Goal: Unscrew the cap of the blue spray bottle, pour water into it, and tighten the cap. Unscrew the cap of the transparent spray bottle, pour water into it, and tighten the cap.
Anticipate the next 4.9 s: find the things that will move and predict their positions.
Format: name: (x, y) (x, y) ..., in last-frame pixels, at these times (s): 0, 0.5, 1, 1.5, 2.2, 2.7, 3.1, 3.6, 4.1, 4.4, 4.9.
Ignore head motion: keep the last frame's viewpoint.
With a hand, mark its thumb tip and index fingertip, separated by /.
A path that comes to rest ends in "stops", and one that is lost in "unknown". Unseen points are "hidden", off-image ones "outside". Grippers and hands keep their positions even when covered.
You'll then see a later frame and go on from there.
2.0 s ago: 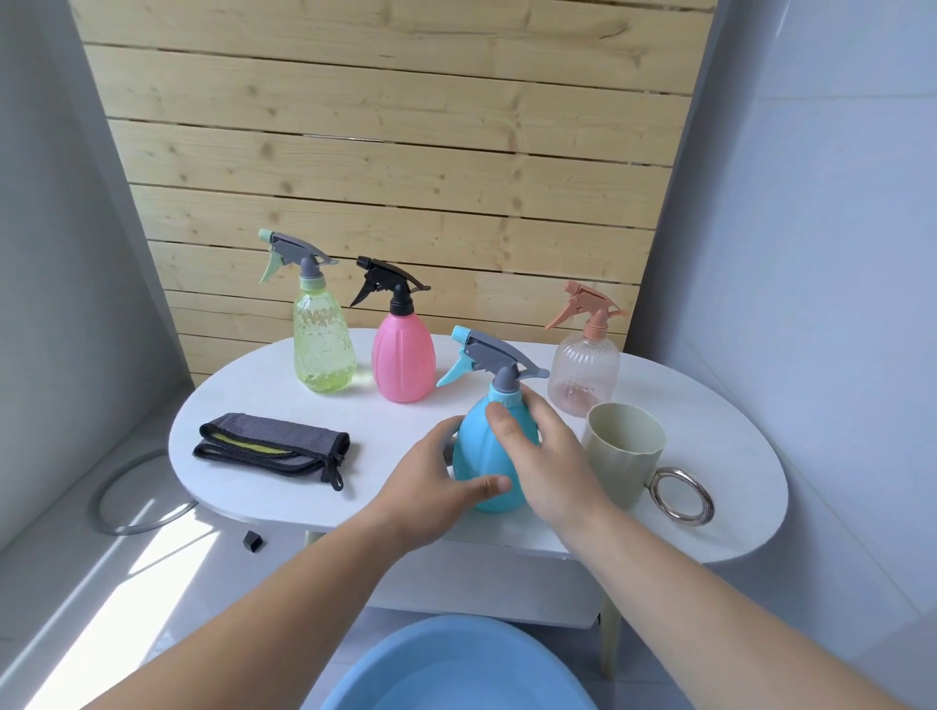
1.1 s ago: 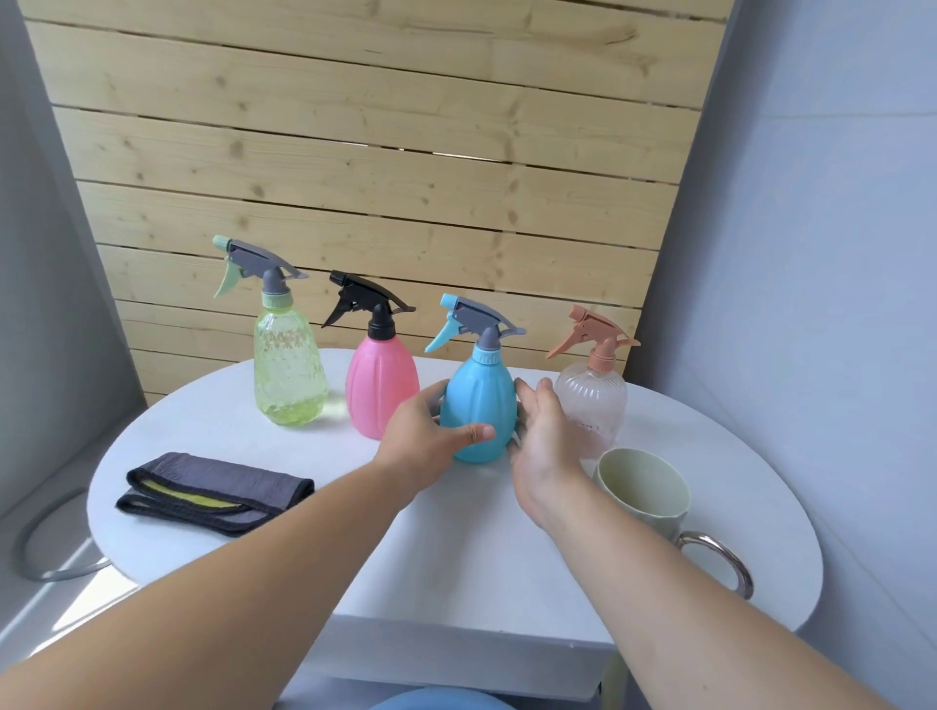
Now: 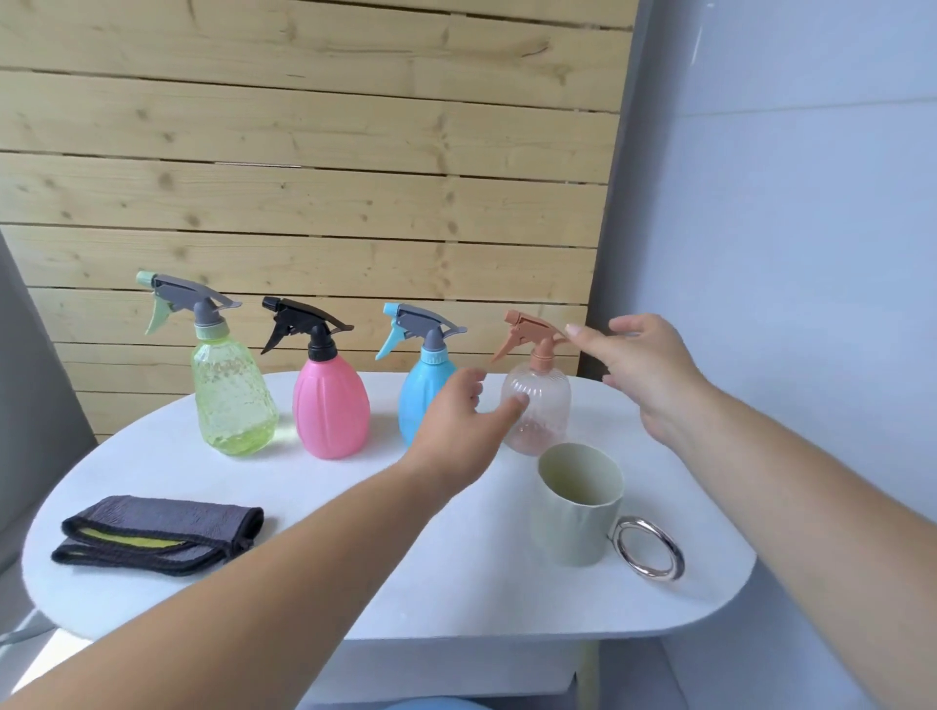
transparent ribbed bottle: (537, 408) (542, 409) (549, 382) (462, 662) outside outside outside outside outside outside outside
salmon spray head with tube: (536, 332) (538, 331) (572, 244) (520, 422) (508, 506) (492, 500) (495, 491) (599, 331) (483, 454) (474, 500) (458, 507)
left hand: (520, 389)/(487, 368) (539, 392)/(506, 379) (600, 415)/(518, 327) outside/(450, 543) outside/(495, 669) outside/(489, 659) outside/(489, 686) outside outside/(352, 657) outside/(353, 659) outside/(376, 650)
right hand: (564, 323)/(603, 323) (528, 367)/(535, 356) (551, 296)/(554, 304) (489, 503)/(497, 501) (503, 584)/(483, 580) (496, 572)/(469, 568) (498, 564)/(470, 564) (563, 386)/(580, 383) (436, 484)/(450, 489) (435, 510)/(435, 508) (429, 530)/(434, 550)

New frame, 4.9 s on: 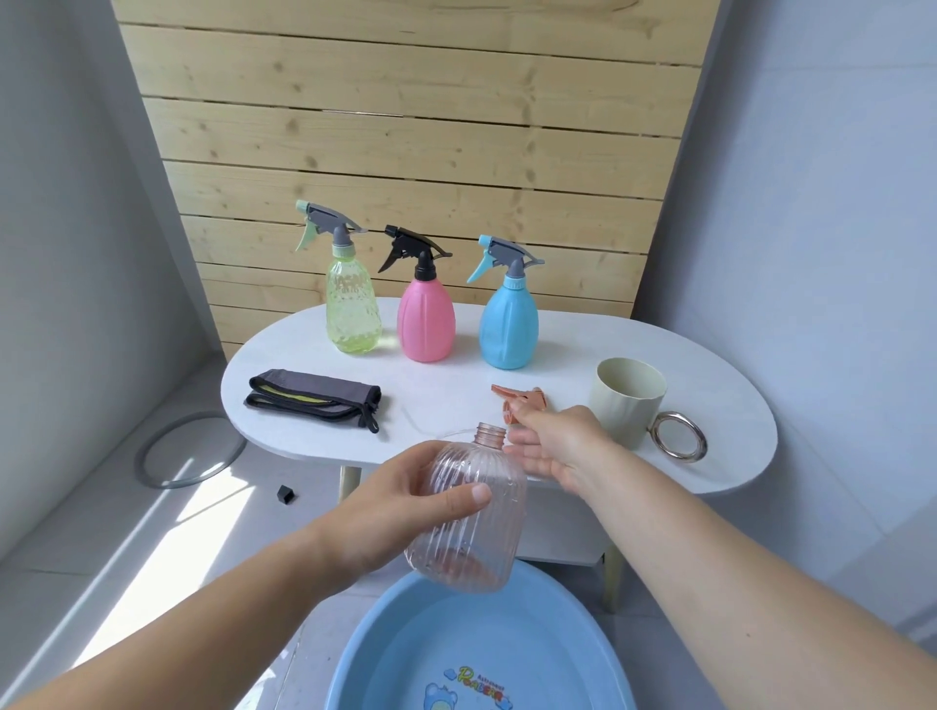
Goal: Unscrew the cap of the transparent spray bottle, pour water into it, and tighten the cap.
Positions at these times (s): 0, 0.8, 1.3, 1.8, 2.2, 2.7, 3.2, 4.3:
transparent ribbed bottle: (468, 512) (542, 529) (542, 536) (481, 687) outside outside outside (449, 641)
cream mug with metal ring handle: (625, 400) (625, 400) (614, 409) (559, 603) (527, 683) (526, 683) (522, 679) (529, 595)
left hand: (484, 493)/(485, 455) (564, 520)/(547, 478) (563, 533)/(537, 475) (495, 702)/(475, 628) outside/(445, 674) outside/(428, 687) outside/(429, 680) (472, 685)/(433, 585)
right hand: (510, 406)/(510, 424) (684, 421)/(682, 447) (669, 438)/(669, 472) (616, 616)/(637, 661) (552, 670)/(582, 695) (545, 686)/outside (541, 685)/outside (596, 600)/(602, 642)

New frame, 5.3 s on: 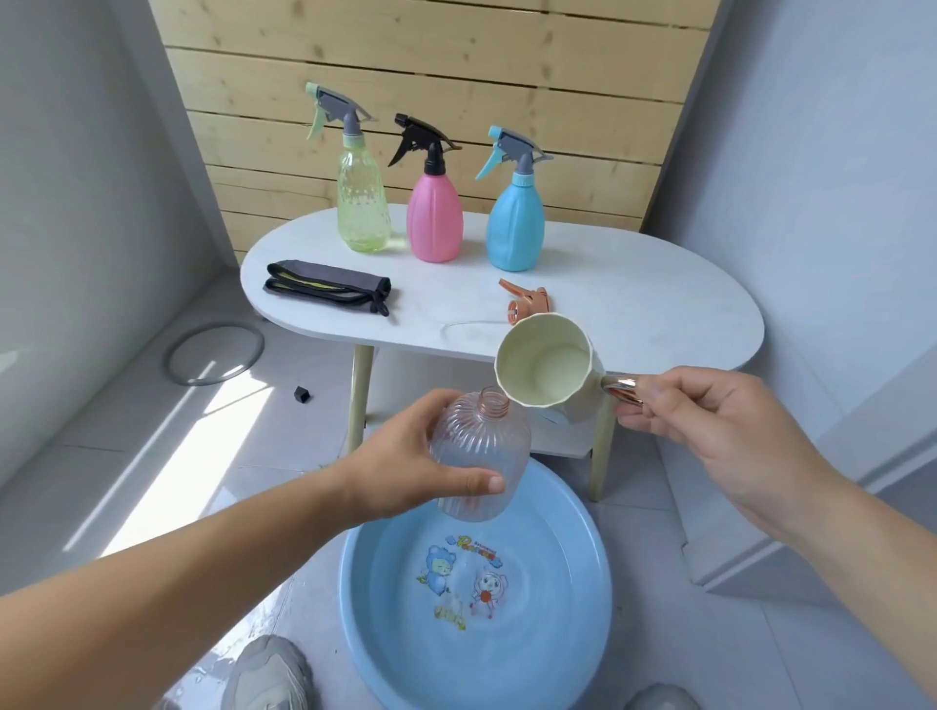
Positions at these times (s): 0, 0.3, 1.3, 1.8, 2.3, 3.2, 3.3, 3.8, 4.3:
transparent ribbed bottle: (480, 455) (474, 463) (467, 476) stops
cream mug with metal ring handle: (550, 367) (546, 369) (535, 373) (534, 368) (535, 366) (533, 361) (532, 360) (528, 356) (512, 359)
left hand: (498, 487)/(479, 410) (494, 496)/(474, 417) (488, 509)/(467, 431) stops
right hand: (643, 380)/(616, 398) (634, 384)/(611, 393) (612, 394)/(602, 414) (607, 397)/(597, 408) (605, 396)/(600, 409) (602, 402)/(599, 411) (593, 400)/(601, 415) (596, 407)/(594, 417) (577, 419)/(587, 426)

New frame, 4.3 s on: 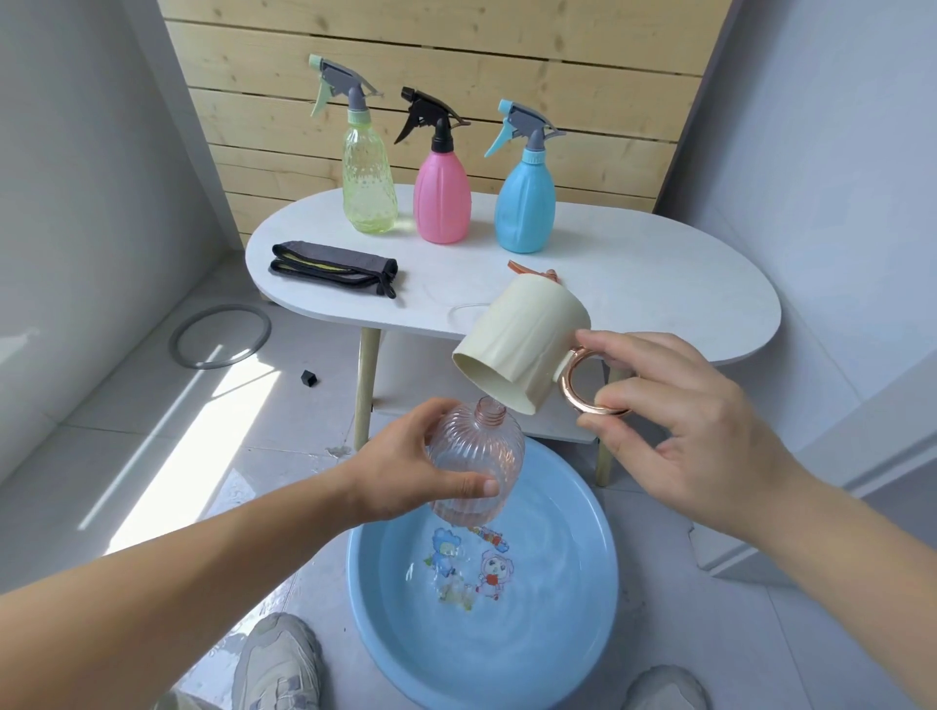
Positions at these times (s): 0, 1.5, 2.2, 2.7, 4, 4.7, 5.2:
transparent ribbed bottle: (474, 463) (441, 481) (443, 470) (442, 434) (475, 429) stops
cream mug with metal ring handle: (523, 341) (513, 533) (504, 507) (533, 430) (539, 321) stops
left hand: (494, 491)/(473, 416) (453, 508)/(442, 447) (460, 491)/(446, 437) (458, 457)/(447, 395) (492, 455)/(475, 382) (491, 460)/(471, 387) (492, 461)/(474, 390)
right hand: (589, 403)/(599, 409) (524, 529)/(537, 549) (528, 505)/(540, 527) (595, 431)/(598, 464) (625, 332)/(600, 344) (617, 351)/(602, 365) (613, 355)/(599, 370)

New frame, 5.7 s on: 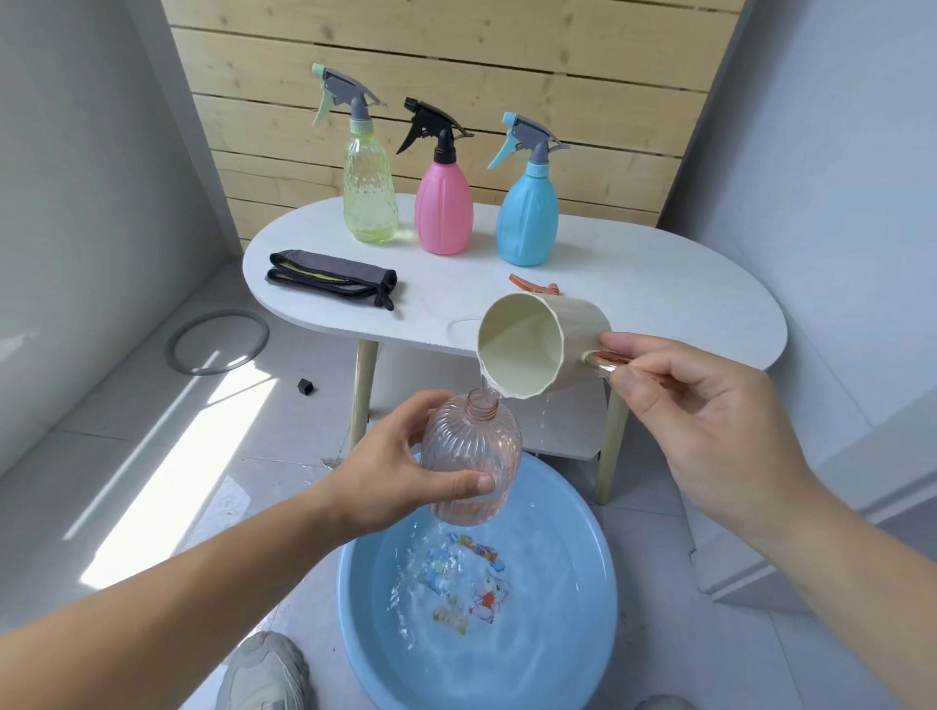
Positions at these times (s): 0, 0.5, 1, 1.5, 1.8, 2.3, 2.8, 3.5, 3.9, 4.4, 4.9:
transparent ribbed bottle: (470, 458) (471, 460) (472, 462) (473, 462) (472, 464) (474, 466) (467, 462) (452, 486) (461, 481) (456, 477) (443, 455)
cream mug with metal ring handle: (540, 344) (542, 343) (543, 342) (546, 339) (544, 338) (536, 334) (538, 350) (523, 545) (519, 545) (505, 543) (511, 495)
left hand: (488, 486)/(470, 408) (489, 490)/(472, 411) (488, 490)/(471, 412) (489, 493)/(472, 416) (488, 493)/(472, 418) (491, 496)/(471, 417) (484, 493)/(458, 407) (467, 513)/(448, 444) (476, 507)/(457, 441) (474, 500)/(452, 435) (464, 481)/(447, 414)
right hand: (617, 378)/(609, 394) (618, 380)/(606, 394) (610, 382)/(599, 392) (609, 389)/(598, 398) (610, 392)/(595, 399) (599, 403)/(600, 413) (599, 386)/(594, 412) (536, 546)/(555, 567) (532, 555)/(546, 575) (525, 548)/(547, 571) (555, 497)/(559, 522)

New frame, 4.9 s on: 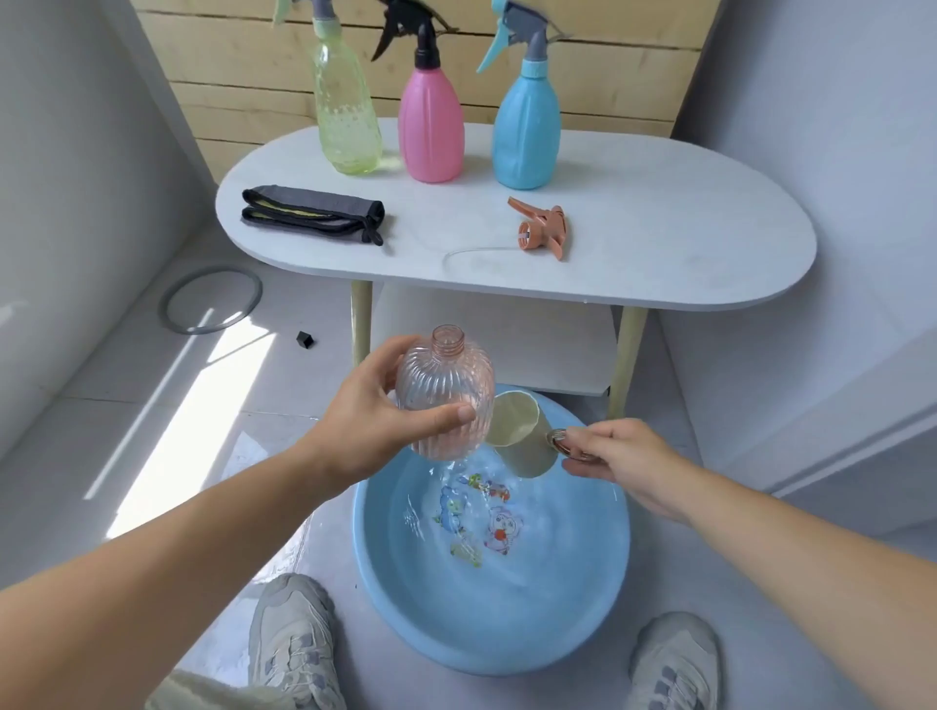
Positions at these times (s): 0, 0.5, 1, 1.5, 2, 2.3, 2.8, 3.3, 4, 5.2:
transparent ribbed bottle: (445, 394) (456, 392) (475, 398) (479, 401) (475, 405) (474, 405) (475, 406) (475, 406) (476, 409) (464, 404)
cream mug with metal ring handle: (520, 433) (554, 306) (541, 275) (536, 276) (539, 277) (540, 274) (545, 273) (547, 272) (546, 275) (522, 479)
left hand: (468, 419)/(447, 351) (482, 414)/(454, 338) (500, 424)/(472, 344) (500, 427)/(476, 347) (497, 430)/(473, 349) (498, 430)/(473, 350) (497, 431)/(474, 351) (499, 432)/(474, 353) (499, 438)/(471, 357) (485, 429)/(457, 358)
right hand: (565, 433)/(570, 457) (674, 314)/(654, 358) (683, 285)/(623, 299) (670, 289)/(614, 297) (651, 301)/(621, 306) (641, 300)/(621, 310) (640, 302)/(625, 313) (651, 301)/(624, 314) (641, 310)/(623, 323) (540, 459)/(553, 478)

